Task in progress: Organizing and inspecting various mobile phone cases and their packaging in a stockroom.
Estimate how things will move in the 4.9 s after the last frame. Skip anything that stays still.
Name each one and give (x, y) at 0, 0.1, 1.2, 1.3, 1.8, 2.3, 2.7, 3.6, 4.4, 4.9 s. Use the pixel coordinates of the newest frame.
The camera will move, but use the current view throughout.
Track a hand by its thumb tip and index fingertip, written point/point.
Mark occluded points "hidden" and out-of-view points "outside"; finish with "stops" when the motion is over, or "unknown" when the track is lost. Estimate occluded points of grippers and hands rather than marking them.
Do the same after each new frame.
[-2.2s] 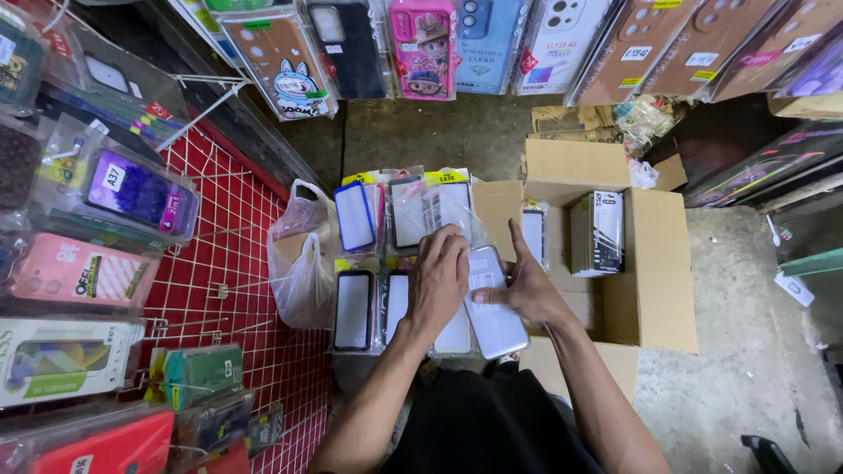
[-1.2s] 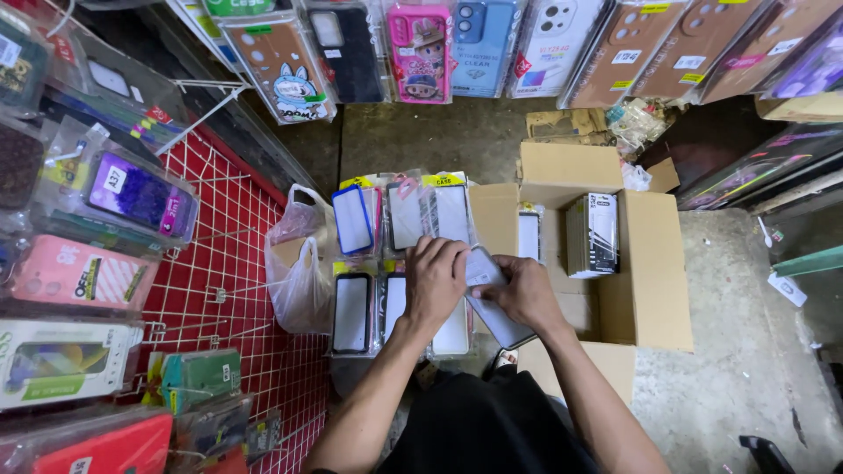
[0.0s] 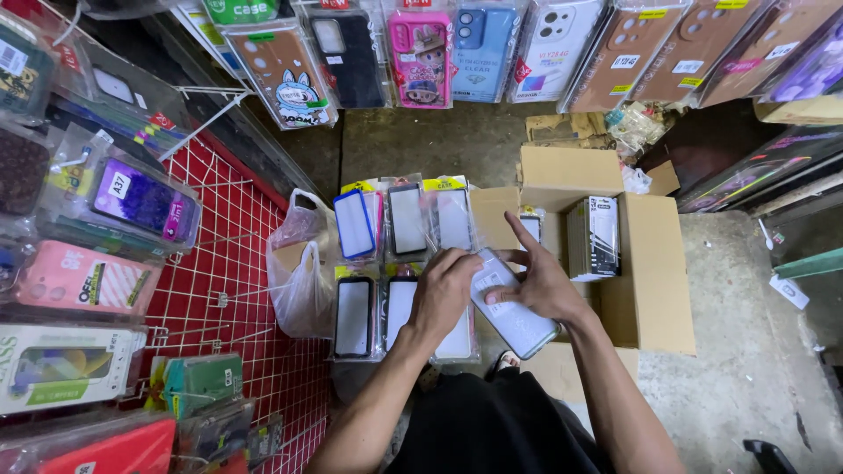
dark phone case with white insert: (511, 304) (508, 301) (475, 320) (476, 330) (479, 335) (473, 326) (475, 332) (474, 304) (469, 302) (447, 280)
clear printed sleeve with pink tab: (453, 226) (452, 226) (420, 219) (422, 219) (432, 221) (423, 230) (424, 222) (414, 216) (411, 210) (385, 189)
left hand: (473, 270)/(480, 260) (470, 268)/(477, 260) (424, 224)/(445, 205) (414, 220)/(438, 205) (440, 227)/(460, 213) (421, 230)/(442, 218) (435, 231)/(455, 219) (442, 243)/(465, 236) (447, 246)/(456, 228) (426, 235)/(430, 211)
right hand: (486, 301)/(507, 211) (487, 298)/(505, 217) (473, 300)/(488, 265) (475, 322)/(491, 266) (475, 336)/(514, 243) (488, 327)/(513, 260) (490, 331)/(513, 269) (491, 296)/(516, 258) (481, 295)/(510, 251) (439, 344)/(463, 270)

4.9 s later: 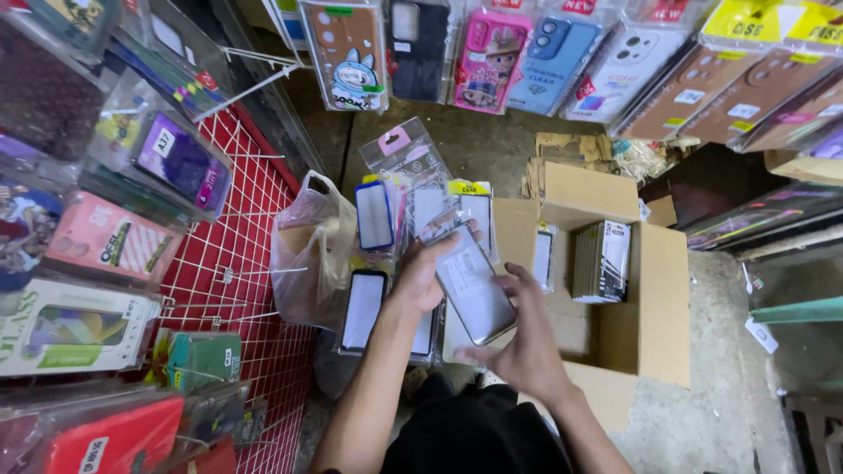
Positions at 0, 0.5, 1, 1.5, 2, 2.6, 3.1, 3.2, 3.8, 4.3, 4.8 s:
dark phone case with white insert: (474, 286) (467, 266) (488, 257) (521, 246) (581, 253) (559, 276) (542, 284) (538, 287) (526, 285) (535, 277) (541, 280)
clear printed sleeve with pink tab: (419, 184) (428, 156) (442, 143) (467, 142) (503, 170) (487, 173) (485, 168) (481, 174) (480, 195) (488, 187) (507, 206)
left hand: (456, 237)/(460, 214) (428, 182)/(445, 166) (450, 182)/(479, 169) (482, 171)/(518, 161) (568, 216)/(574, 175) (527, 221)/(552, 195) (542, 250)/(548, 203) (500, 240)/(538, 189) (501, 232)/(523, 159) (496, 217)/(543, 176) (510, 230)/(555, 187)
right hand: (460, 350)/(498, 279) (450, 321)/(480, 272) (463, 314)/(508, 261) (498, 315)/(542, 268) (565, 323)/(613, 274) (550, 336)/(585, 285) (534, 344)/(570, 276) (527, 348)/(568, 286) (510, 345)/(561, 286) (540, 361)/(589, 283) (551, 357)/(593, 312)

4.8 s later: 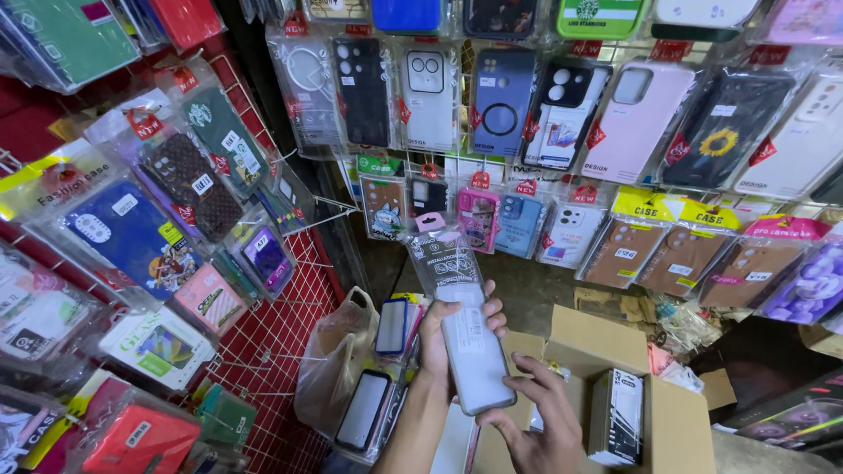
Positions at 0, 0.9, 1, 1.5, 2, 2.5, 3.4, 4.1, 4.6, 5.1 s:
dark phone case with white insert: (473, 349) (502, 319) (497, 321) (495, 335) (500, 335) (502, 324) (499, 315) (499, 316) (484, 332) (460, 346)
clear printed sleeve with pink tab: (453, 292) (490, 290) (487, 290) (477, 297) (481, 298) (494, 300) (494, 302) (495, 308) (483, 328) (459, 340)
left hand: (450, 306)/(491, 285) (497, 346)/(485, 315) (493, 340)/(495, 305) (482, 332)/(491, 326) (479, 335)/(483, 333) (511, 358)/(489, 328) (485, 348)/(480, 341) (502, 377)/(496, 377) (443, 365)/(467, 345) (454, 330)/(476, 324)
right hand: (476, 417)/(510, 379) (517, 378)/(525, 365) (506, 381)/(516, 369) (505, 387)/(515, 377) (516, 386)/(523, 379) (510, 387)/(517, 379) (506, 370)/(515, 363) (507, 356)/(512, 341) (503, 378)/(504, 376) (479, 450)/(493, 398)

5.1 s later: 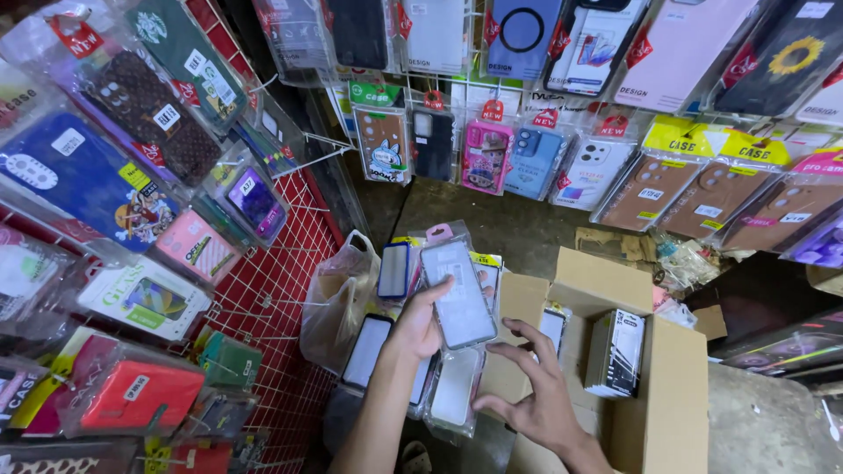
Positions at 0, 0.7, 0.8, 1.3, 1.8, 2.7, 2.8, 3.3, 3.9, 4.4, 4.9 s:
dark phone case with white insert: (458, 294) (467, 306) (464, 306) (456, 297) (447, 308) (428, 325) (430, 325) (433, 321) (428, 333) stops
clear printed sleeve with pink tab: (457, 287) (464, 297) (463, 297) (455, 287) (445, 297) (430, 317) (431, 318) (432, 312) (427, 323) stops
left hand: (452, 277)/(476, 271) (464, 298)/(478, 273) (462, 300)/(475, 274) (468, 354)/(466, 324) (438, 347)/(450, 338) (405, 357)/(415, 349) (406, 358)/(416, 353) (416, 360)/(420, 355) (420, 375)/(420, 360) (432, 375)/(422, 363) (420, 377)/(422, 361)
right hand: (474, 400)/(491, 350) (499, 357)/(502, 353) (499, 355)/(501, 355) (486, 342)/(504, 325) (454, 346)/(458, 340) (449, 364)/(441, 359) (450, 364)/(442, 360) (432, 362)/(441, 350) (448, 366)/(444, 353) (446, 369)/(443, 363) (447, 370)/(441, 361)

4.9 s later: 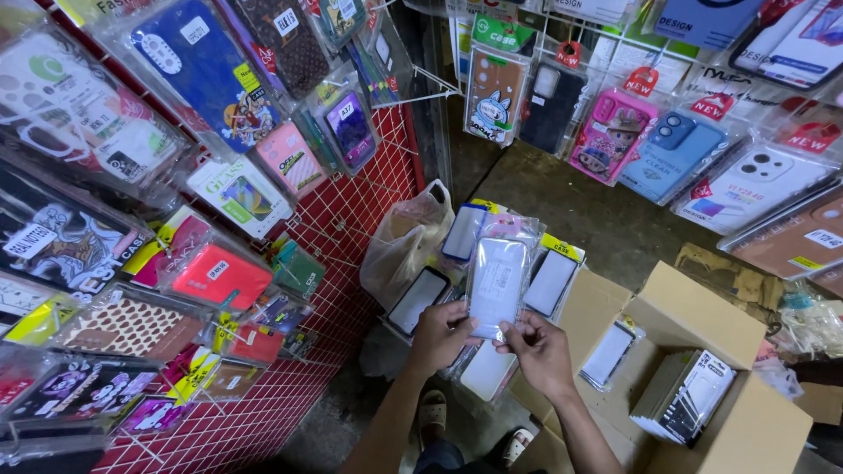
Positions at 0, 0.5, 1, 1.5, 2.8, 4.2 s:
dark phone case with white insert: (497, 287) (500, 290) (501, 288) (537, 293) (627, 370) (612, 341)
clear printed sleeve with pink tab: (499, 278) (502, 281) (503, 279) (539, 288) (617, 368) (615, 337)
left hand: (476, 322)/(482, 309) (476, 324)/(481, 309) (474, 322)/(480, 313) (504, 320)/(511, 312) (594, 395)/(596, 398) (539, 351)/(533, 344)
right hand: (504, 325)/(500, 315) (512, 327)/(504, 315) (521, 322)/(510, 319) (555, 332)/(541, 324) (631, 402)/(626, 395) (581, 364)/(581, 358)

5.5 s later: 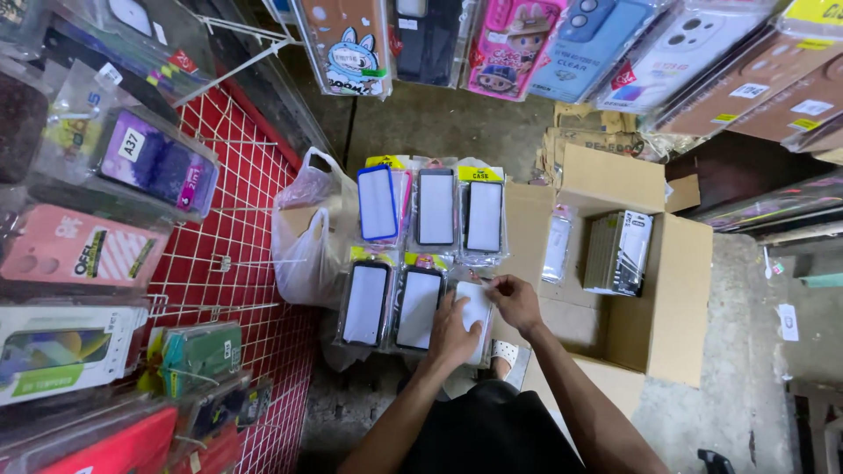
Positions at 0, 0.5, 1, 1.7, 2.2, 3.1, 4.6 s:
cream-edged phone case: (473, 320) (481, 315) (472, 295) (463, 286) (467, 307) (467, 317) (601, 353)
crinkled clear plastic sleeve: (473, 309) (480, 305) (468, 285) (454, 270) (432, 270) (411, 240) (617, 252)
left hand: (478, 325)/(465, 298) (477, 308)/(464, 283) (463, 294)/(459, 281) (430, 272)/(456, 264) (396, 255)/(413, 231) (397, 250)/(427, 236) (602, 246)/(629, 247)
right hand: (488, 291)/(491, 287) (499, 277)/(499, 269) (482, 304)/(507, 269) (456, 331)/(485, 272) (465, 351)/(491, 291) (466, 364)/(487, 294) (585, 386)/(651, 354)

